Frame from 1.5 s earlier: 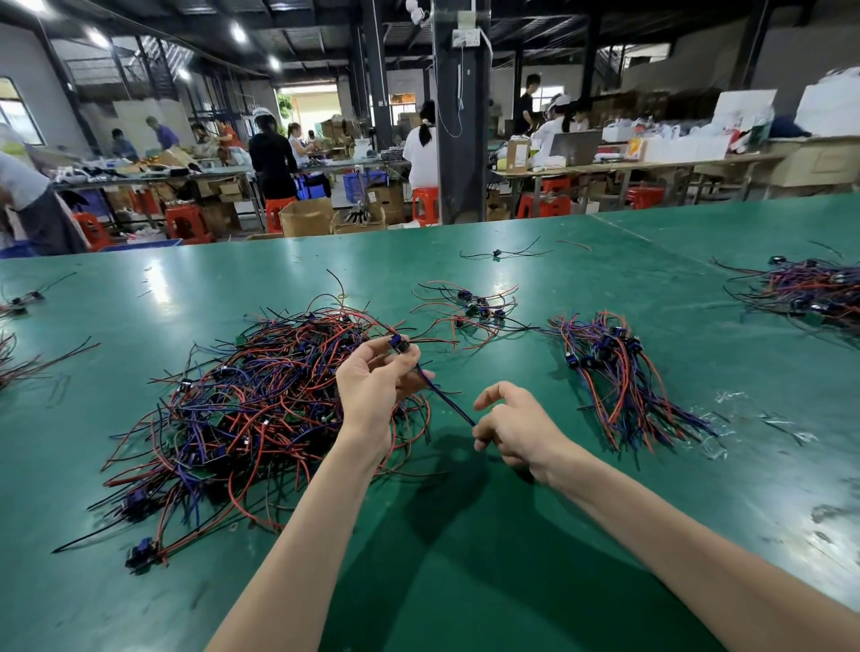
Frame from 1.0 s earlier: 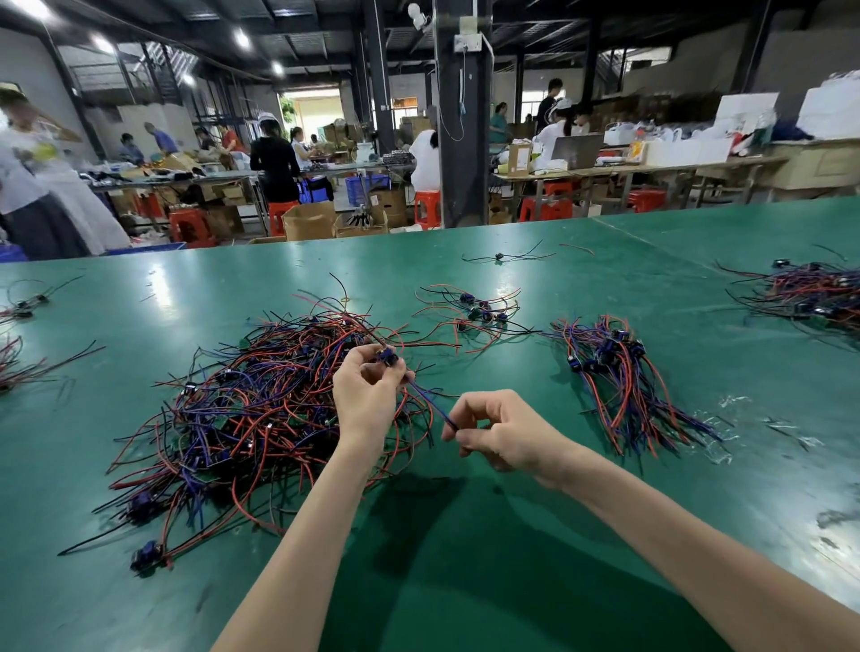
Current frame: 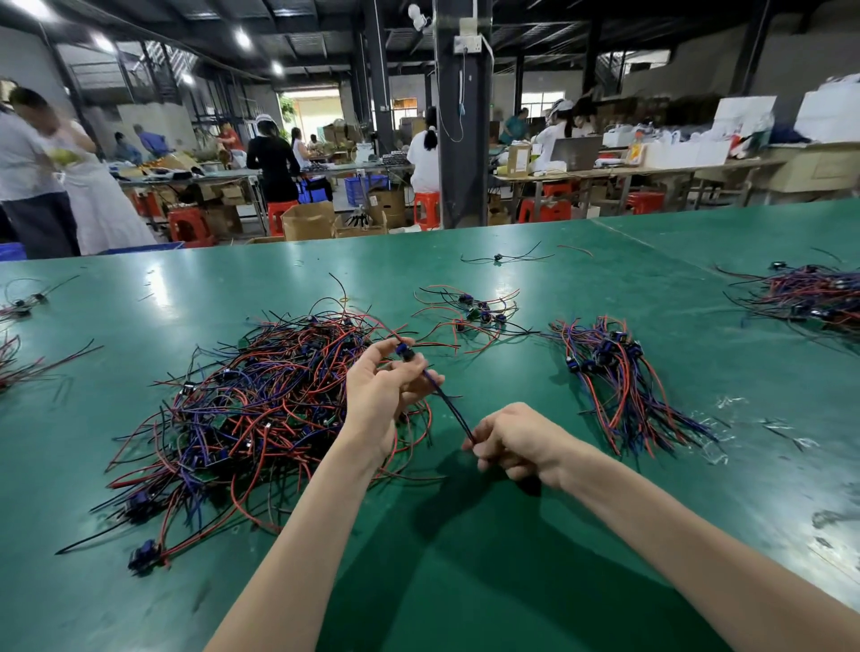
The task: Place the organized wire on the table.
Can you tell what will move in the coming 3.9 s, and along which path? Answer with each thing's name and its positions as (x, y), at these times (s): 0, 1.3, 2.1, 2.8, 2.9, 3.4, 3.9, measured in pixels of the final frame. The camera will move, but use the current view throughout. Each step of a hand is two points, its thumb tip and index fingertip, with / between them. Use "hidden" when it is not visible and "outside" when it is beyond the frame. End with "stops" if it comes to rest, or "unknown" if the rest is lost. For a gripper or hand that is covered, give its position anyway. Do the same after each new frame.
red and blue wire with black module: (404, 351) (449, 368) (578, 364) hidden hidden hidden hidden
left hand: (423, 361)/(413, 346) (466, 380)/(453, 366) (479, 392)/(481, 392) (477, 415)/(484, 414) (476, 417)/(485, 414) (477, 418)/(490, 416) (346, 357)/(357, 345)
right hand: (486, 454)/(469, 452) (463, 400)/(466, 416) (593, 368)/(599, 372) (556, 375)/(556, 370) (567, 372)/(568, 368) (545, 372)/(545, 367) (501, 399)/(497, 408)

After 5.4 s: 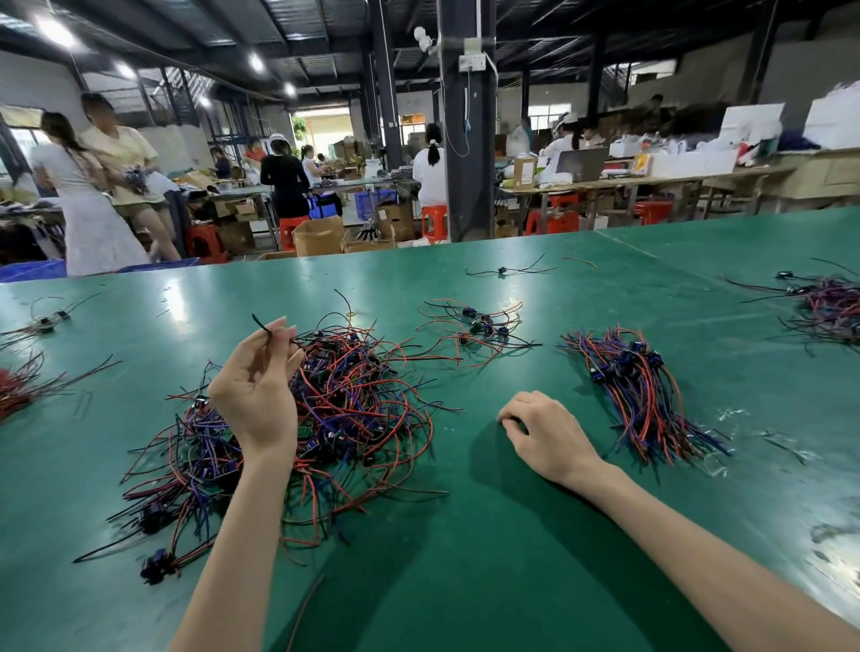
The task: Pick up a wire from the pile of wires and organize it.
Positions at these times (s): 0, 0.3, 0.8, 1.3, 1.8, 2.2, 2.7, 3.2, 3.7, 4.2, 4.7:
red and blue wire with black module: hidden hidden hidden (306, 332) (472, 414) (492, 427) (484, 441) (493, 455) (494, 476) (493, 477) (521, 485)
left hand: (282, 332)/(281, 323) (289, 392)/(305, 358) (323, 417)/(297, 439) (309, 335)/(284, 326) (469, 420)/(473, 416) (492, 439)/(497, 432) (485, 422)/(495, 436) (494, 438)/(503, 441) (507, 453)/(505, 462) (505, 454)/(503, 462) (534, 459)/(533, 466)
right hand: (508, 415)/(497, 420) (509, 414)/(498, 419) (509, 417)/(499, 420) (509, 416)/(498, 421) (487, 411)/(479, 414) (486, 419)/(482, 427) (482, 426)/(485, 426) (482, 416)/(488, 422) (515, 383)/(525, 391) (532, 376)/(548, 381) (511, 390)/(527, 391)

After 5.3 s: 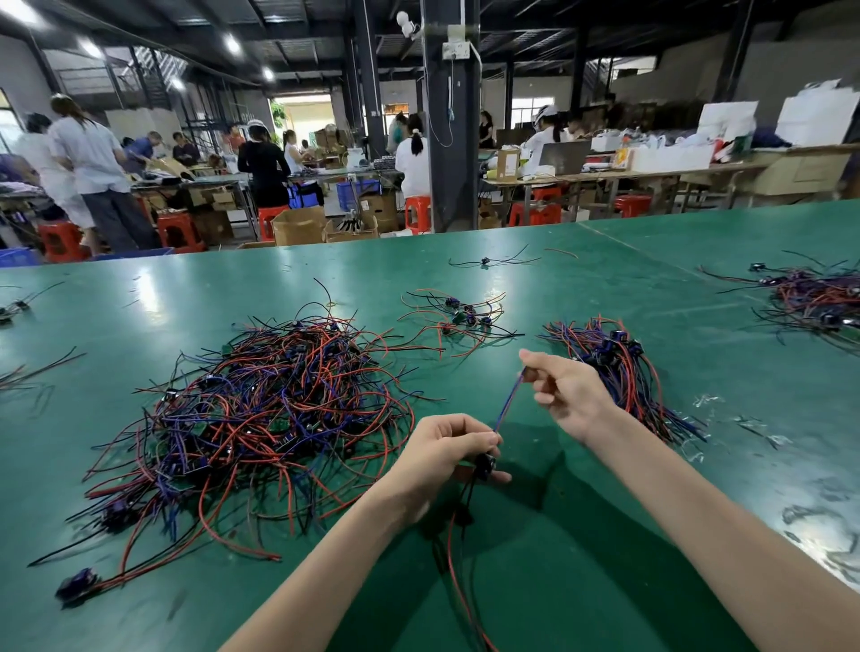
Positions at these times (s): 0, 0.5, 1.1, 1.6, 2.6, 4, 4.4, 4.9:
red and blue wire with black module: (484, 465) (464, 457) (466, 463) (475, 441) (467, 466) (489, 475) (459, 432) (446, 412)
left hand: (495, 443)/(494, 450) (471, 436)/(472, 444) (480, 443)/(481, 447) (487, 413)/(499, 413) (477, 450)/(488, 453) (500, 453)/(508, 459) (464, 408)/(472, 408) (439, 385)/(446, 380)
right hand: (515, 357)/(531, 365) (495, 362)/(508, 376) (497, 354)/(509, 368) (490, 390)/(502, 395) (516, 349)/(540, 358) (515, 353)/(522, 368) (507, 353)/(497, 388) (447, 444)/(452, 450)

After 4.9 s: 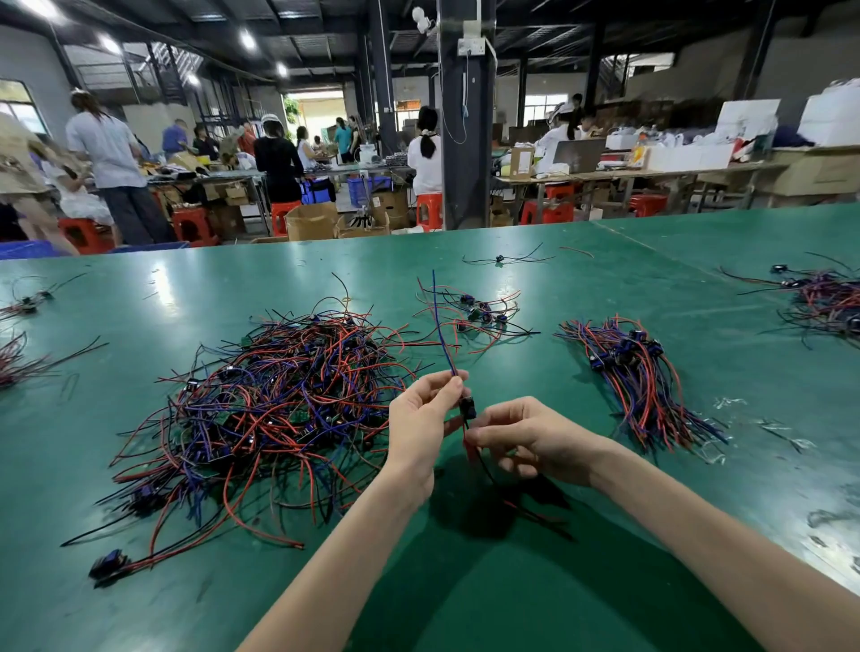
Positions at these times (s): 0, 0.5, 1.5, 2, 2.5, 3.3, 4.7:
red and blue wire with black module: (466, 407) (473, 403) (464, 378) (453, 374) (449, 365) (432, 357) (385, 347)
left hand: (459, 381)/(466, 376) (466, 386)/(469, 377) (473, 394)/(482, 393) (468, 386)/(469, 379) (466, 379)/(466, 373) (444, 368)/(446, 370) (400, 356)/(402, 356)
right hand: (467, 439)/(472, 445) (473, 430)/(474, 432) (469, 405)/(471, 439) (463, 413)/(456, 430) (461, 410)/(456, 432) (460, 414)/(458, 436) (448, 439)/(437, 449)

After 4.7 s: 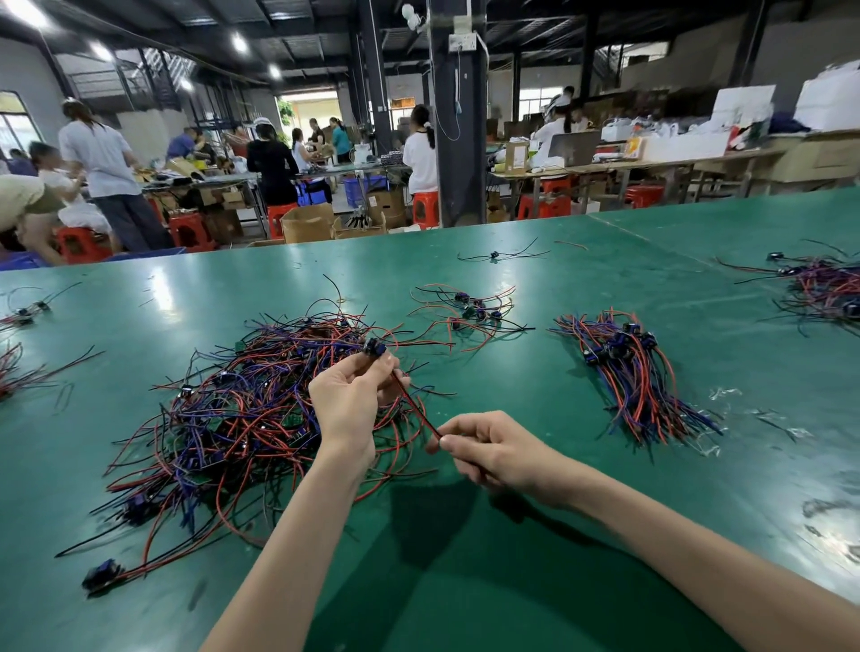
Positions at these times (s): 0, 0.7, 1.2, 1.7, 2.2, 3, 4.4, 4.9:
red and blue wire with black module: (375, 348) (376, 346) (370, 348) (370, 352) (369, 354) (427, 373) (622, 369) hidden
left hand: (391, 357)/(393, 357) (393, 353)/(391, 356) (387, 358)/(385, 359) (386, 360)/(385, 361) (385, 363)/(381, 362) (443, 387)/(440, 388) (457, 399)/(472, 393) (472, 406)/(479, 409)
right hand: (440, 439)/(429, 449) (457, 445)/(441, 457) (461, 448)/(438, 462) (458, 451)/(438, 465) (467, 441)/(451, 457) (456, 425)/(444, 443) (634, 367)/(628, 383) (586, 371)/(589, 383)

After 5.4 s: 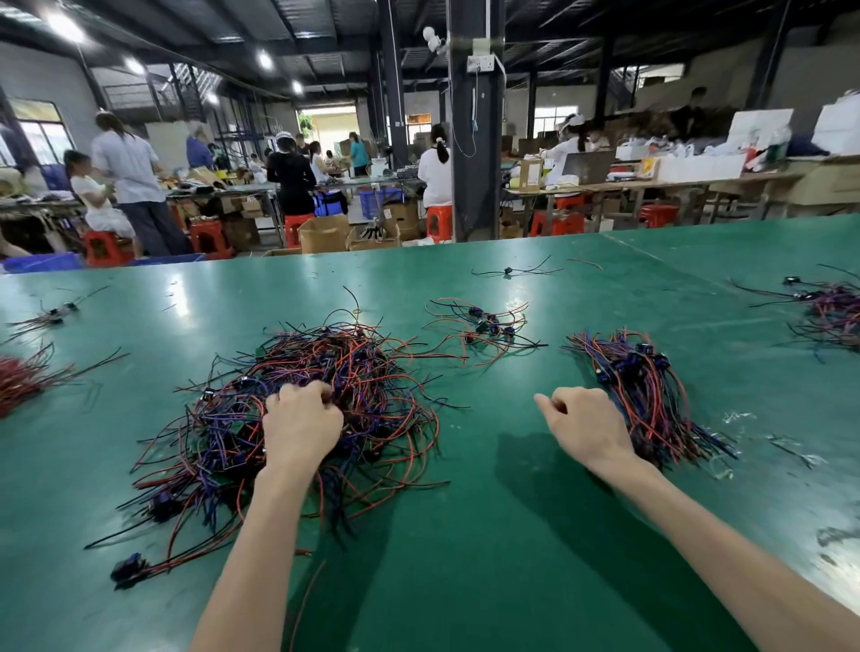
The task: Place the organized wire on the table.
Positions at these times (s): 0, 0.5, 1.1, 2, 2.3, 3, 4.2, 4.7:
red and blue wire with black module: hidden (308, 377) (412, 344) (492, 397) (488, 410) (501, 443) (486, 446) (481, 446)
left hand: (322, 401)/(323, 385) (307, 366)/(309, 359) (366, 339)/(377, 318) (486, 405)/(477, 382) (463, 418)/(478, 399) (481, 448)/(482, 459) (497, 427)/(498, 442) (496, 431)/(499, 435)
right hand: (539, 394)/(567, 426) (540, 390)/(554, 421) (505, 419)/(489, 409) (491, 406)/(494, 420) (487, 421)/(494, 431) (514, 438)/(505, 440) (484, 422)/(493, 435) (493, 404)/(502, 413)

